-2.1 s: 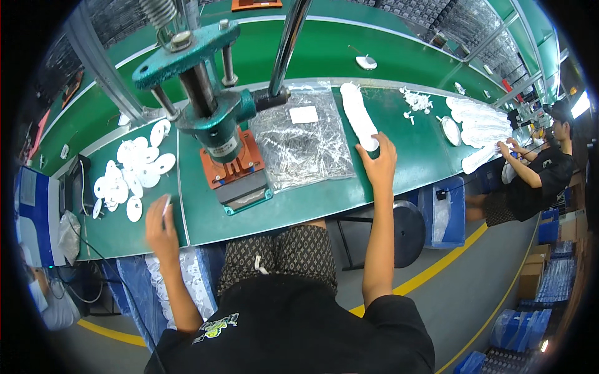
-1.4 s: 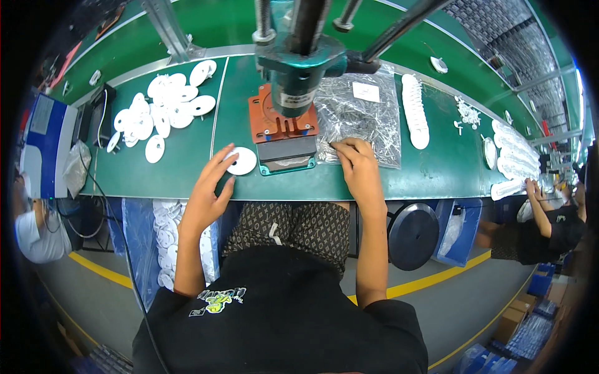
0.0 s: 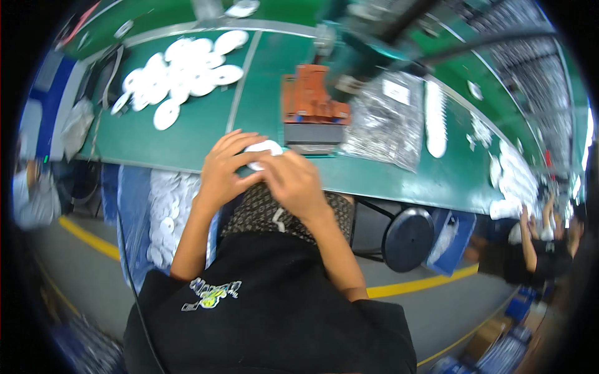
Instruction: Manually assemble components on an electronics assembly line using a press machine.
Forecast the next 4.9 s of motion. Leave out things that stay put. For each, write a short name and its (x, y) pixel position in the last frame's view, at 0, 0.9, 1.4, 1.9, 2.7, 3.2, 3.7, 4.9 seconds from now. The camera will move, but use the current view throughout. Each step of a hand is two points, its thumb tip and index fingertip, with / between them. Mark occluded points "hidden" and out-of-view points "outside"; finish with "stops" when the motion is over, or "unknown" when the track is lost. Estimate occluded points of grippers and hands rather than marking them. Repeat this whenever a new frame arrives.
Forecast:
white plastic disc: (264, 153) (324, 108) (320, 97) (313, 87) (306, 167) (435, 153) (430, 147) (432, 147)
white plastic disc: (167, 114) (167, 114) (167, 114) (167, 114) (167, 114) (167, 114) (178, 110) (236, 144)
left hand: (262, 170)/(263, 153) (317, 126)/(323, 106) (308, 119)/(311, 97) (303, 112)/(305, 72) (289, 170)/(288, 142) (209, 121)/(194, 102) (186, 123)/(176, 105) (249, 160)/(235, 121)
right hand: (263, 168)/(263, 159) (322, 178)/(322, 173) (334, 163)/(337, 156) unknown

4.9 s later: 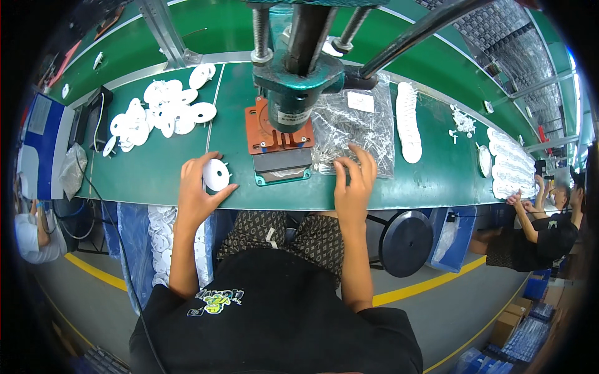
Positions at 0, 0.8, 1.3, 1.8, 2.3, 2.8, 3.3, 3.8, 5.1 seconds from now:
press lever with red ball knob: (432, 23) (432, 23) (432, 23) (432, 23) (432, 23) (432, 23) (438, 38) (419, 160) (379, 46)
white plastic disc: (216, 175) (258, 202) (255, 200) (240, 184) (284, 158) (276, 110) (288, 127) (280, 134) (415, 160)
left hand: (234, 188)/(216, 153) (275, 217)/(265, 185) (269, 214)/(263, 183) (256, 201)/(249, 177) (292, 175)/(288, 155) (296, 151)/(286, 127) (293, 145)/(283, 108) (286, 143)/(275, 108) (204, 124)/(204, 108)
right hand: (338, 164)/(341, 160) (286, 196)/(291, 192) (275, 202)/(278, 194) (308, 190)/(306, 183) (299, 193)/(297, 188) (301, 188)/(302, 179) unknown

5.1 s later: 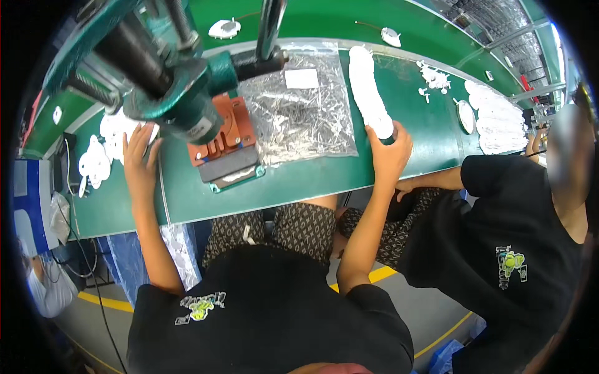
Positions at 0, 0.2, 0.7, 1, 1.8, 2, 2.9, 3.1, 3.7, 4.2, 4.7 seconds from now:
press lever with red ball knob: (272, 14) (272, 14) (272, 14) (272, 14) (272, 14) (272, 14) (272, 14) (272, 14) (272, 14) (308, 126) outside
white plastic disc: (382, 127) (377, 118) (373, 118) (373, 118) (373, 118) (373, 118) (373, 118) (373, 118) hidden hidden hidden
white plastic disc: (148, 131) (148, 132) (184, 169) (186, 173) (284, 186) (285, 186) (220, 163) (216, 131) (213, 125) (215, 124) (218, 119)
left hand: (157, 142)/(153, 126) (157, 144)/(151, 128) (191, 181)/(185, 163) (195, 186)/(190, 168) (293, 206)/(290, 185) (294, 203)/(290, 186) (241, 183)/(232, 166) (234, 152)/(223, 133) (235, 137)/(213, 107) (231, 140)/(210, 105) (224, 134)/(208, 104)
right hand: (368, 129)/(393, 124) (362, 119)/(393, 116) (300, 154)/(305, 147) (298, 152)/(301, 145) (313, 183)/(311, 176) (294, 191)/(293, 184) (308, 172)/(308, 167) (303, 173)/(302, 168) unknown

